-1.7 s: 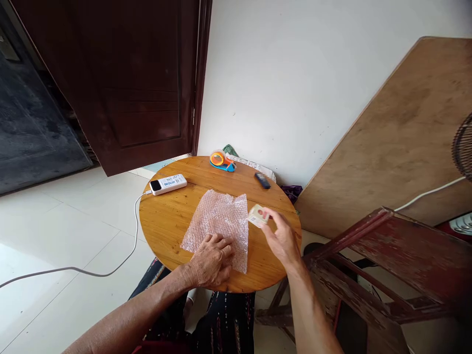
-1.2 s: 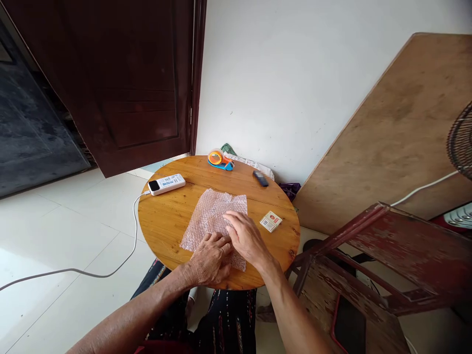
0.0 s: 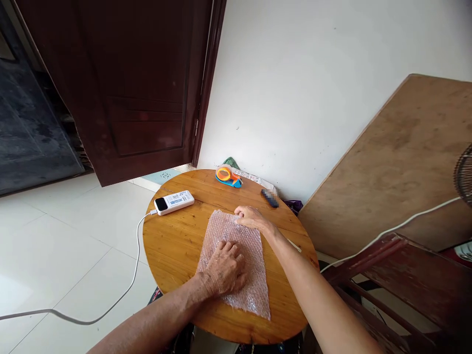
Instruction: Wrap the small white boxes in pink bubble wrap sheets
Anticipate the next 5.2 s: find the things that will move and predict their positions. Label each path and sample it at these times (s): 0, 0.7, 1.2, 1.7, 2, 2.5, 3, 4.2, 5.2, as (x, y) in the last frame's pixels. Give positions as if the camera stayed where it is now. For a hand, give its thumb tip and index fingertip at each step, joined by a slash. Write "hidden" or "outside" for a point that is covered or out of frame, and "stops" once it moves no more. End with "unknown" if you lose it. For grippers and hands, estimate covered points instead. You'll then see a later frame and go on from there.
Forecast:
small white box with red print: (291, 248) (291, 248) (291, 248) (291, 248) (291, 248) (290, 253) hidden (242, 254) (238, 255)
left hand: (247, 277)/(241, 265) (249, 278)/(242, 265) (247, 279)/(241, 267) (243, 274)/(243, 258) (241, 273)/(242, 258) (247, 285)/(242, 257) (244, 274)/(244, 254) (219, 273)/(227, 244) (218, 274)/(229, 246)
right hand: (239, 222)/(235, 218) (241, 214)/(236, 208) (240, 212)/(241, 208) (241, 208)/(242, 204) (263, 213)/(261, 210) (286, 253)/(285, 245) unknown

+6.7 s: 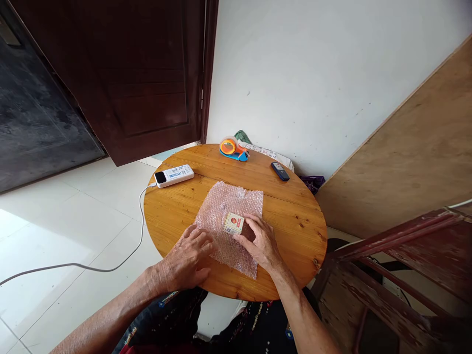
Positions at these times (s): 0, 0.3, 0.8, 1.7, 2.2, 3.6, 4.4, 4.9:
pink bubble wrap sheet: (229, 227) (228, 227) (227, 228) (235, 214) (236, 212) (235, 217) (233, 217) (231, 216)
left hand: (206, 266)/(217, 253) (208, 258)/(210, 261) (208, 255)/(212, 254) (228, 217)/(232, 214) (226, 224)/(227, 225) (228, 222)/(227, 224) (226, 222)/(237, 214) (227, 223)/(238, 223)
right hand: (236, 232)/(240, 221) (236, 232)/(240, 218) (236, 230)/(239, 218) (258, 229)/(251, 217) (250, 229)/(251, 233) (250, 227)/(248, 231) (251, 224)/(254, 232) (252, 227)/(252, 226)

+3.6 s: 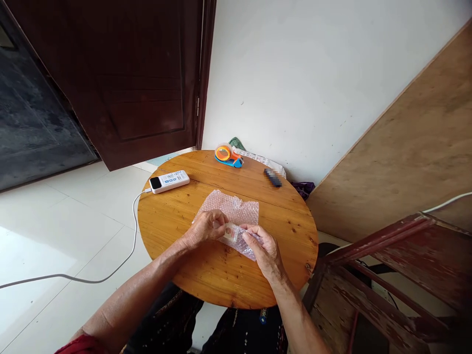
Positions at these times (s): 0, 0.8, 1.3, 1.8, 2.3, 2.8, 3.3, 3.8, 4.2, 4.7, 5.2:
pink bubble wrap sheet: (229, 223) (227, 223) (225, 222) (220, 217) (219, 215) (220, 215) (228, 215) (239, 221) (239, 224) (240, 223) (235, 221)
left hand: (223, 228)/(221, 230) (220, 228)/(231, 220) (221, 229)/(232, 230) (224, 228)/(234, 229) (198, 221)/(199, 212) (203, 221)/(201, 213) (222, 223)/(225, 214) (229, 239)/(235, 233) (231, 236)/(230, 235) (233, 237)/(230, 234) (235, 236)/(230, 235)
right hand: (243, 233)/(242, 237) (245, 230)/(248, 238) (246, 233)/(246, 232) (233, 243)/(227, 238) (229, 237)/(220, 230) (228, 237)/(221, 234) (227, 236)/(221, 221) (247, 241)/(238, 215) (254, 237)/(258, 227) (250, 234)/(251, 220) (243, 230)/(248, 217)

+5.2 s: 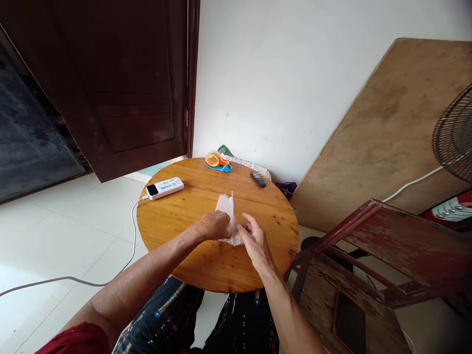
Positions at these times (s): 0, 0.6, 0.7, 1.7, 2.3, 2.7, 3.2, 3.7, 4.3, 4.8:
left hand: (229, 231)/(225, 231) (230, 231)/(225, 231) (229, 231)/(225, 231) (227, 229)/(228, 214) (224, 233)/(227, 211) (223, 233)/(230, 217) (224, 233)/(229, 233) (224, 235)/(232, 228) (223, 234)/(229, 231) (223, 236)/(227, 226)
right hand: (235, 224)/(239, 214) (233, 225)/(234, 218) (232, 225)/(233, 218) (230, 236)/(227, 210) (237, 224)/(237, 211) (234, 222)/(230, 210) (239, 214)/(239, 206) (227, 207)/(229, 203) (228, 208)/(230, 204) (228, 214)/(232, 215)

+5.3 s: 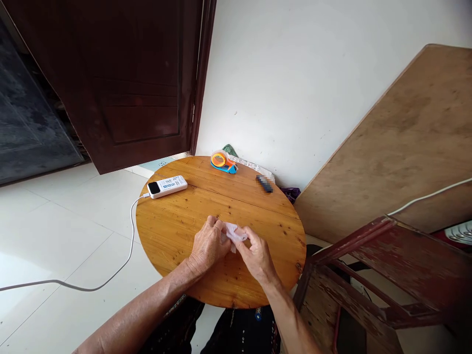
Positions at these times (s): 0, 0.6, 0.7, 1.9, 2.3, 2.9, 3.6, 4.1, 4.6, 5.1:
small white box with red print: hidden hidden hidden (228, 238) (227, 236) (228, 232) stops
pink bubble wrap sheet: (235, 235) (228, 246) (228, 245) (227, 233) stops
left hand: (226, 237)/(225, 232) (223, 244)/(230, 235) (222, 242)/(228, 237) (229, 232)/(225, 207) (228, 231)/(228, 209) (228, 226)/(227, 209) (228, 223)/(225, 216) (231, 229)/(228, 211) stops
right hand: (235, 235)/(234, 236) (236, 249)/(225, 241) (237, 249)/(226, 242) (231, 220)/(227, 216) (231, 214)/(229, 220) (233, 219)/(229, 222) (234, 236)/(226, 228) (234, 237)/(229, 233) (230, 236)/(231, 216) (229, 236)/(229, 221)

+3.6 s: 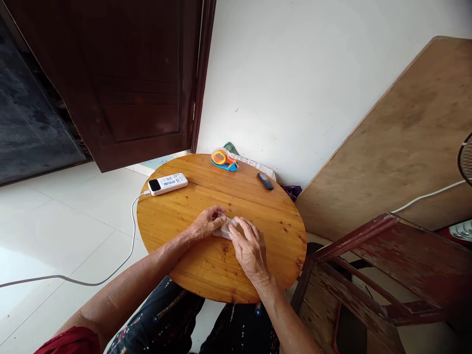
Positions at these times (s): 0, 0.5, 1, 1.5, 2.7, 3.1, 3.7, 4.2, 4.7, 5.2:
left hand: (228, 220)/(226, 213) (231, 226)/(228, 208) (231, 227)/(230, 209) (231, 226)/(229, 209) (228, 224)/(226, 207) (227, 227)/(225, 207) (214, 212)/(216, 203) (219, 222)/(221, 208) stops
right hand: (235, 233)/(227, 225) (235, 234)/(230, 230) (231, 233)/(231, 213) (230, 233)/(229, 219) (232, 233)/(226, 222) (232, 233)/(227, 226) (239, 203)/(235, 204) (233, 232)/(232, 227) (232, 224)/(231, 227) (230, 221)/(230, 226)

